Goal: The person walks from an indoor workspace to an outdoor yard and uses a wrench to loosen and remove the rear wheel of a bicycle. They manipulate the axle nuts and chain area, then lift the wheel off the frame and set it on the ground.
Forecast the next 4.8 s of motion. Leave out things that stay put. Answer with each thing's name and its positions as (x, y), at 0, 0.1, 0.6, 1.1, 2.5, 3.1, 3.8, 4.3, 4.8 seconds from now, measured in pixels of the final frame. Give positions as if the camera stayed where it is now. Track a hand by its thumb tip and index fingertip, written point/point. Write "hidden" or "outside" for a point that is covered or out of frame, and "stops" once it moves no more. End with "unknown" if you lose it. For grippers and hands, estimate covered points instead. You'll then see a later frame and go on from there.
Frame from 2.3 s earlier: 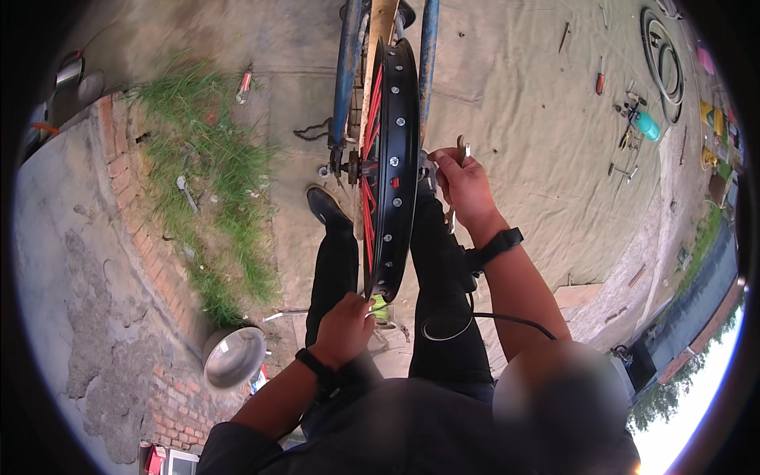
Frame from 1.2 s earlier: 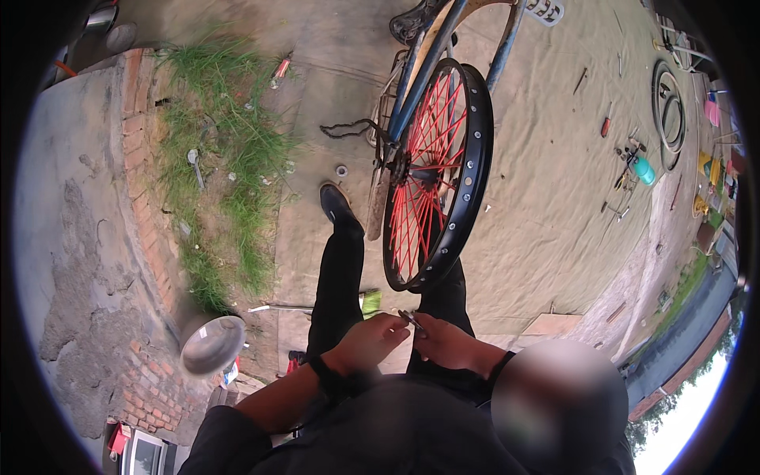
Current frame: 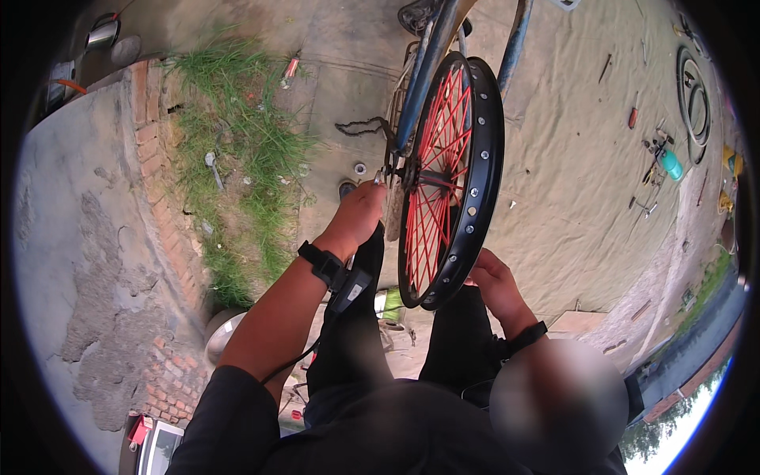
silver open-end wrench: (373, 204) (373, 204) (376, 220) (376, 195) (359, 225) (357, 193) (370, 216) (363, 193) (360, 181)
left hand: (383, 183)/(381, 201) (385, 183)/(384, 201) (391, 192)/(392, 199) (380, 185)/(377, 175) (369, 210)/(367, 206) (367, 188)/(364, 181) (381, 199)/(377, 201) (377, 174)/(380, 178) (381, 168)/(376, 179)
right hand: (467, 267)/(461, 252) (471, 263)/(465, 246) (473, 259)/(467, 238) (480, 229)/(475, 213) (475, 189)/(467, 187) stops

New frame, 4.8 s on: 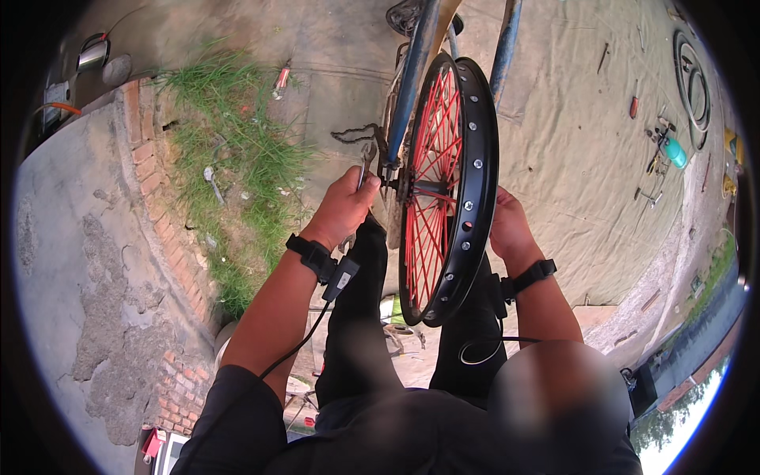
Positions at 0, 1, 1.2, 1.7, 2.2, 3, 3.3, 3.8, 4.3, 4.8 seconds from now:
black bicycle wheel with red spokes: (448, 188) (442, 189) (442, 190) (432, 190) (435, 190) (430, 191) (423, 189) (428, 190) (443, 188) (447, 187)
left hand: (377, 178)/(372, 190) (371, 173)/(367, 192) (372, 170)/(370, 191) (370, 167)/(369, 191) (371, 168)/(372, 188) (369, 169)/(370, 191) (364, 170)/(367, 189) (367, 167)/(367, 190) (373, 168)/(373, 187) (375, 169)/(374, 189)

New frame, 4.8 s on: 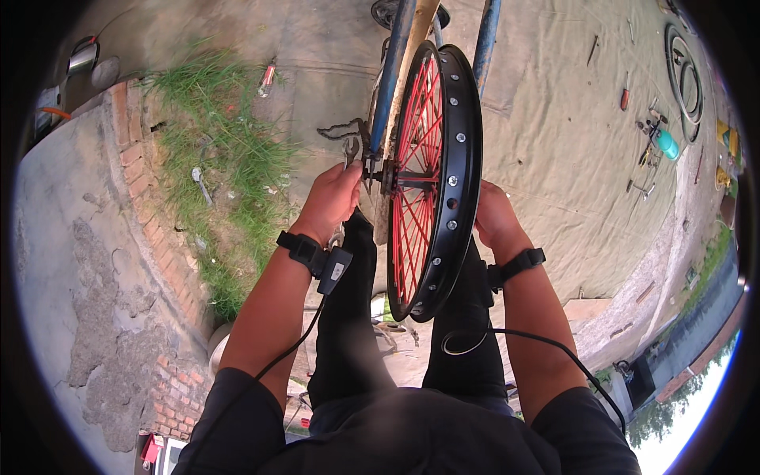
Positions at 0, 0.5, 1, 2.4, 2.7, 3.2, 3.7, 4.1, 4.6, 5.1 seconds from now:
silver open-end wrench: (344, 190) (343, 186) (339, 198) (346, 186) (349, 185) (347, 191) (341, 189) (348, 183) (342, 212) (334, 165)
black bicycle wheel with red spokes: (433, 180) (435, 181) (437, 181) (443, 181) (442, 180) (441, 180) (449, 180) stops
left hand: (359, 163)/(358, 183) (359, 163)/(358, 177) (353, 183)/(350, 197) (357, 183)/(356, 175) (360, 179)/(361, 171) (356, 180)/(359, 179) (354, 184)/(355, 178) (359, 180)/(361, 173) (357, 198)/(355, 199) (343, 174)/(350, 168)
right hand: (461, 182)/(451, 190) (462, 181)/(456, 195) (465, 174)/(458, 196) (470, 183)/(459, 182) (471, 179)/(459, 190) (473, 175)/(463, 197) (463, 183)/(464, 179) stops

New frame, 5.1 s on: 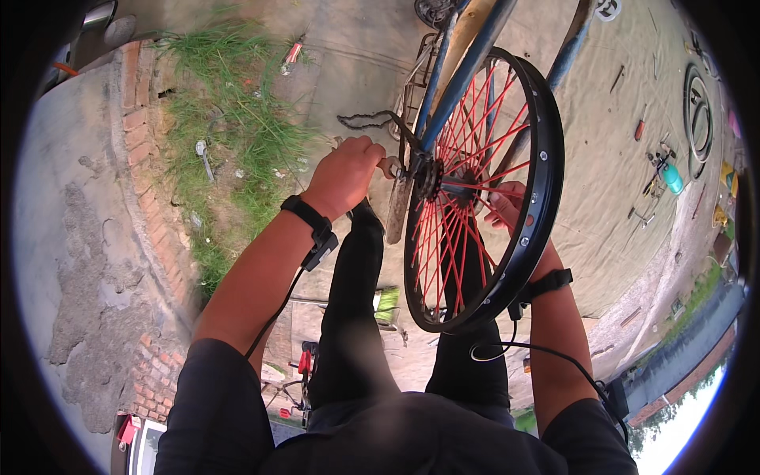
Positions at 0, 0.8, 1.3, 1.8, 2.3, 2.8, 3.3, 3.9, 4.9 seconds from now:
silver open-end wrench: (362, 157) (355, 191) (374, 143) (382, 167) (367, 215) (366, 156) (400, 223) (377, 184) (373, 193)
left hand: (370, 168)/(379, 162) (373, 195)/(369, 190) (385, 158)/(388, 153) (387, 169)/(392, 161) (389, 199)/(383, 204) (374, 170)/(380, 161) (411, 217)/(407, 224) (394, 175)/(393, 170) (394, 177)/(394, 170)

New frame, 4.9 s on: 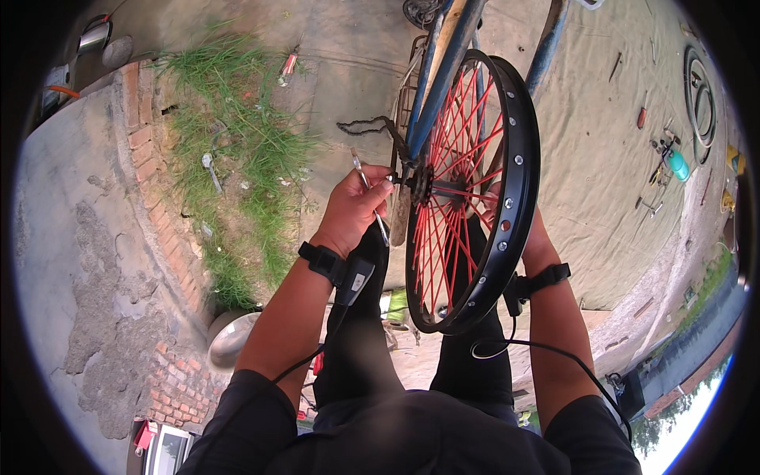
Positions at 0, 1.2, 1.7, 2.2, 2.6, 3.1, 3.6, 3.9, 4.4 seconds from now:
left hand: (389, 182)/(390, 175) (391, 169)/(389, 178) (391, 167)/(390, 171) (392, 169)/(390, 180) (394, 171)/(395, 174) stops
right hand: (491, 192)/(487, 193) (485, 207)/(487, 189) (483, 209)/(488, 187) (488, 206)/(490, 189) (499, 195)/(494, 191) (498, 192)/(498, 194) stops

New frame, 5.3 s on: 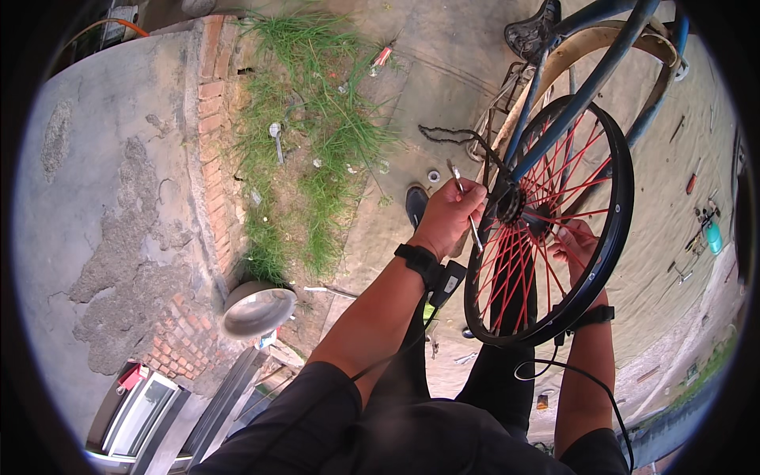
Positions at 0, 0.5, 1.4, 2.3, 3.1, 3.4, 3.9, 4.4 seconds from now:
silver open-end wrench: (465, 205) (465, 208) (453, 213) (444, 280) (432, 291) stops
black bicycle wheel with red spokes: (545, 220) (545, 220) (541, 220) (529, 209) (521, 210) (519, 209) (515, 207) (513, 206)
left hand: (483, 188)/(480, 191) (483, 184)/(477, 193) (459, 204)/(462, 203) (448, 272)/(452, 268) (432, 283)/(435, 279) stops
right hand: (564, 226)/(562, 229) (563, 226)/(561, 230) (554, 239)/(558, 226) (561, 224)/(554, 226) (556, 216)/(548, 232) (564, 213)/(553, 227) (559, 216)/(551, 232) (554, 215)/(546, 230)

